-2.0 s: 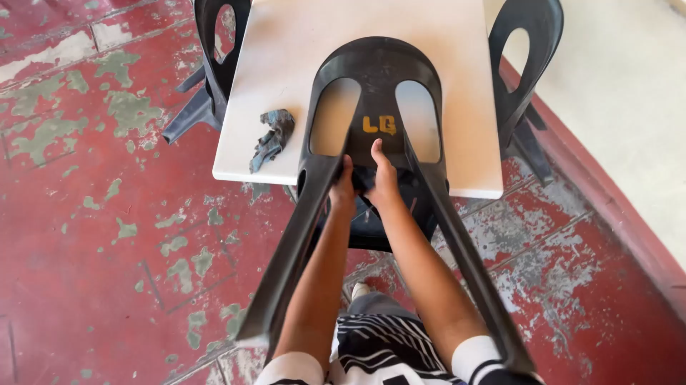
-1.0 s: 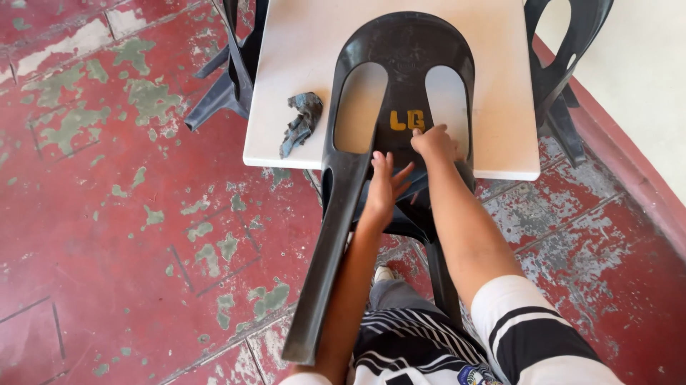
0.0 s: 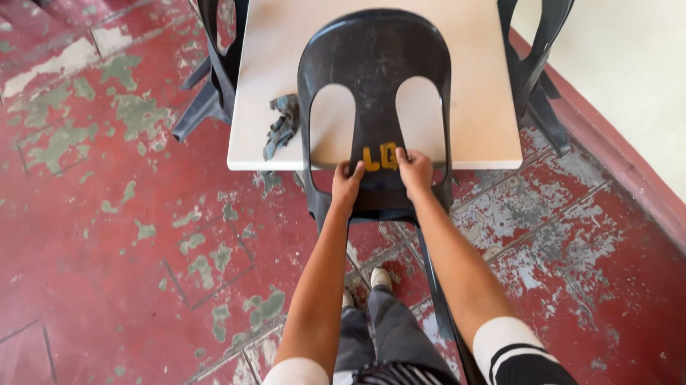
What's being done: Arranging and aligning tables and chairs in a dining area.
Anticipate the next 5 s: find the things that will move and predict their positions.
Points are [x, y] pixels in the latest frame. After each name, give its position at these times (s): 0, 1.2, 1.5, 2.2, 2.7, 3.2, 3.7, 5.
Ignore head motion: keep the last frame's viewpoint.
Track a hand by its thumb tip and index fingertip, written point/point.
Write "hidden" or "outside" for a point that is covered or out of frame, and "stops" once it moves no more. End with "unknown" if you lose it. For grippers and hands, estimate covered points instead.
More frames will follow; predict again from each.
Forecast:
black plastic chair with yellow LG marking: [377, 160] [398, 201] [395, 207] [378, 218] [383, 201] [383, 201] [383, 201] hidden
gray cleaning rag: [283, 124] [283, 124] [283, 124] [283, 124] [283, 124] [283, 124] [258, 131] outside
left hand: [362, 164]/[354, 162] [330, 179]/[360, 189] [323, 175]/[354, 194] [306, 220]/[334, 212] [320, 211]/[304, 209] [263, 182]/[262, 179] [190, 164]/[198, 162] outside
right hand: [397, 149]/[400, 156] [462, 187]/[434, 195] [489, 160]/[458, 158] [429, 232]/[434, 226] [434, 205]/[464, 194] [330, 184]/[327, 174] [256, 153]/[259, 145] outside

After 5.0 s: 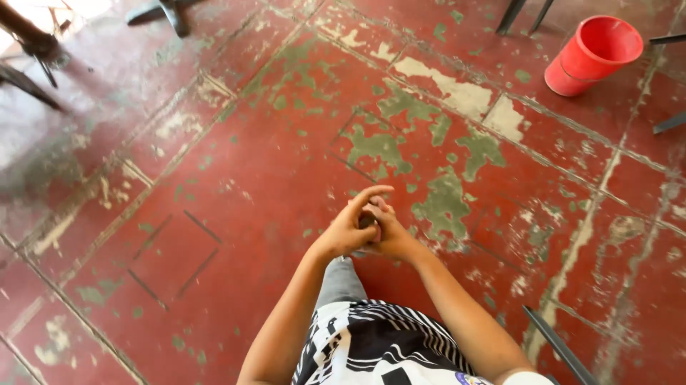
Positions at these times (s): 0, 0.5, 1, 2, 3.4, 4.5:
gray cleaning rag: [368, 220] [356, 46] outside outside outside outside
left hand: [374, 233]/[391, 191] [337, 35]/[363, 7] outside outside outside outside
right hand: [358, 243]/[359, 211] [362, 50]/[377, 44] outside outside outside outside

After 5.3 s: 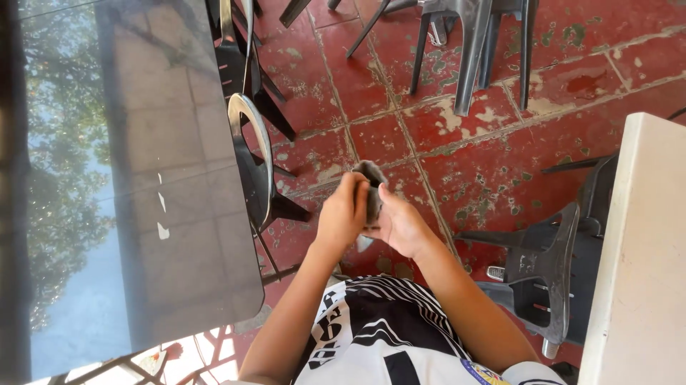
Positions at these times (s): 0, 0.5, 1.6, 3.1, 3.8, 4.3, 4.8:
gray cleaning rag: [370, 192] [342, 163] [172, 236] hidden hidden hidden hidden
black plastic chair with yellow LG marking: [474, 21] [474, 21] [474, 21] [474, 21] [494, 10] [502, 26] [494, 4]
left hand: [365, 185]/[362, 182] [351, 188]/[340, 146] [178, 263]/[151, 271] outside outside outside outside
right hand: [384, 184]/[360, 191] [364, 164]/[340, 168] [220, 205]/[211, 204] outside outside outside outside

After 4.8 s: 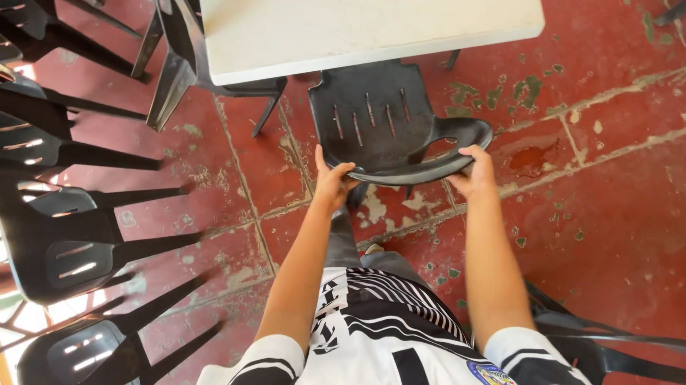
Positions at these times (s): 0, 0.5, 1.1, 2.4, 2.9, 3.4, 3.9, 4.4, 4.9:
black slotted plastic chair with yellow marking: [188, 53] [188, 53] [224, 34] [256, 42] [257, 30] [257, 30] hidden hidden hidden
left hand: [349, 167]/[316, 151] [332, 148]/[307, 134] outside outside outside [220, 126]/[244, 127] [322, 241]/[339, 249] [470, 259]/[480, 261] [546, 178]/[548, 176]
right hand: [465, 147]/[454, 148] [424, 134]/[445, 107] [190, 18]/[185, 46] [176, 37]/[176, 46] [177, 50]/[197, 58] [195, 158]/[216, 165] [279, 259]/[293, 265] [394, 300]/[405, 298] [615, 253]/[607, 245]

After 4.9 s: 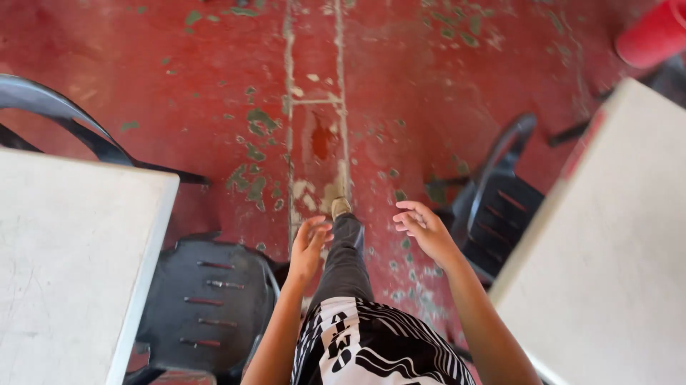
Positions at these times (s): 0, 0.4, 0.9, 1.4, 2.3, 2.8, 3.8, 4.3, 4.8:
left hand: [321, 231]/[322, 221] [244, 43]/[244, 36] outside outside outside outside outside outside outside
right hand: [404, 216]/[398, 208] [345, 72]/[339, 71] outside outside outside outside outside outside outside

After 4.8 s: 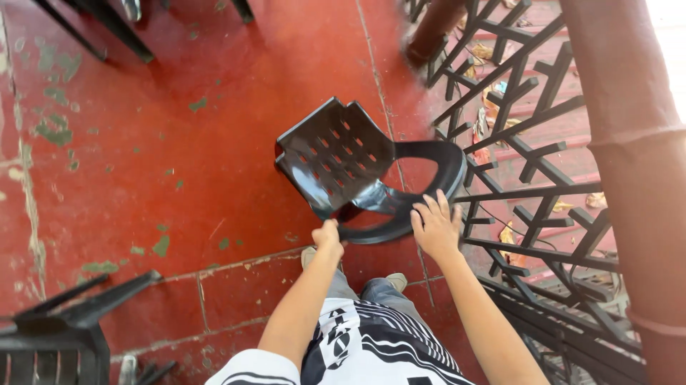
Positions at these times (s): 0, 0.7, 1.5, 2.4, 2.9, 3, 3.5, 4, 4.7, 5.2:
glossy black chair with perforated seat: [352, 171] outside outside outside outside outside outside outside outside hidden
left hand: [334, 220]/[332, 224] outside outside outside outside outside outside outside outside outside
right hand: [417, 217]/[419, 209] outside outside outside outside outside outside outside outside outside

